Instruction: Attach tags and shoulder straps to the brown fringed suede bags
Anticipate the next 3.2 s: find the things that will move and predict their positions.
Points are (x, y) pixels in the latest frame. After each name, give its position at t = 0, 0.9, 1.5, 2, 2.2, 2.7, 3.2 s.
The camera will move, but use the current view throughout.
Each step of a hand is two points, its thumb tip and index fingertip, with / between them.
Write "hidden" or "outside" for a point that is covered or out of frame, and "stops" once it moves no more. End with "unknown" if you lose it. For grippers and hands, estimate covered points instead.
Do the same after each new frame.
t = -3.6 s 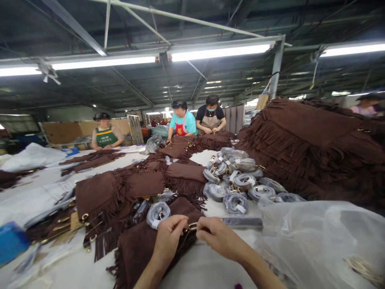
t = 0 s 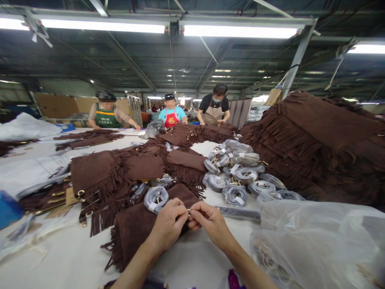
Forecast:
brown fringed suede bag: (144, 225) (145, 224) (165, 229) (153, 226) (151, 219) (161, 218) (167, 225)
coiled strap in plastic wrap: (156, 199) (156, 199) (157, 195) (191, 197) (198, 195) (159, 246) hidden
left hand: (188, 212)/(187, 225) (188, 220)/(186, 230) (155, 209)/(163, 208) (151, 251)/(158, 232) (138, 230)/(142, 240) (134, 213)/(141, 220) (150, 237)/(156, 245)
right hand: (191, 210)/(191, 216) (193, 222)/(194, 233) (199, 202)/(194, 204) (201, 208)/(201, 207) (201, 214)/(201, 211) (175, 262)/(173, 252) unknown

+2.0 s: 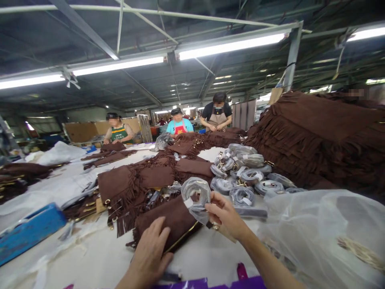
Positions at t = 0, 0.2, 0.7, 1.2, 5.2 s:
brown fringed suede bag: (167, 225) (165, 219) (172, 216) (178, 220) (143, 177)
coiled strap in plastic wrap: (196, 197) (200, 193) (173, 240) hidden hidden
kraft paper tag with string: hidden hidden (238, 237) (238, 237) (94, 204)
left hand: (168, 246)/(172, 229) (156, 227)/(159, 237) (152, 211)/(157, 218) (165, 230)/(171, 237) (138, 179)/(137, 178)
right hand: (204, 204)/(206, 205) (203, 208)/(205, 207) (188, 255)/(186, 246) unknown

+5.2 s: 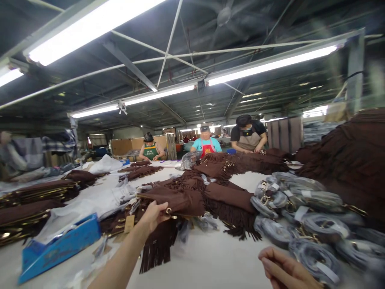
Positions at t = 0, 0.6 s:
kraft paper tag with string: (129, 224) (141, 218)
left hand: (169, 202)/(168, 200) outside
right hand: (257, 257)/(259, 265) outside

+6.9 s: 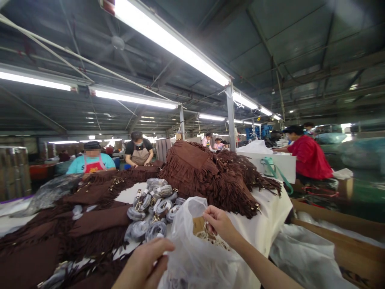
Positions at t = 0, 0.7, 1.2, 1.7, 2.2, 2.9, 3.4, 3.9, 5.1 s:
kraft paper tag with string: (199, 225) (172, 208) (98, 280) outside outside outside outside outside outside
left hand: (174, 250)/(183, 249) (169, 207)/(167, 217) (92, 274)/(84, 288) outside outside outside outside outside outside
right hand: (202, 213)/(206, 219) (199, 232)/(199, 237) outside/(126, 239) outside outside outside outside outside outside

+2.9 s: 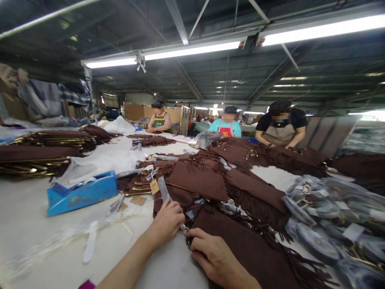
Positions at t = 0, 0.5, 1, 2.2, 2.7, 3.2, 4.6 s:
brown fringed suede bag: (238, 249) (240, 248) (236, 248) (231, 246) (238, 246) (243, 248) (248, 249)
kraft paper tag with string: outside (215, 281) (220, 270) (196, 263) (198, 259) (200, 245) (198, 230)
left hand: (181, 223)/(184, 228) (179, 226)/(184, 232) (175, 224)/(182, 227) (179, 219)/(183, 221) (185, 226)/(187, 229) (181, 213)/(179, 221) (182, 211)/(181, 214)
right hand: (195, 255)/(191, 261) (193, 233)/(194, 245) (197, 224)/(195, 231) (185, 223)/(186, 232) (191, 212)/(192, 222) (194, 218)/(194, 218) (195, 213)/(194, 214)

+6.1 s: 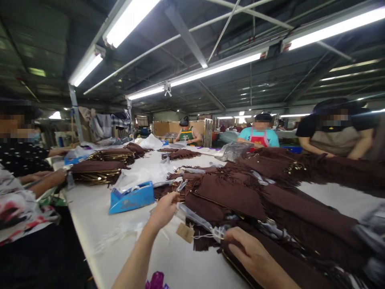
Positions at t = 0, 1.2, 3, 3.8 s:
brown fringed suede bag: (277, 265) (255, 250) (255, 250) (275, 276)
bundle of white strings: (123, 235) (164, 211) hidden hidden
left hand: (174, 206)/(180, 200) (155, 214)/(158, 211) unknown
right hand: (230, 246)/(227, 251) (173, 207)/(173, 205) unknown

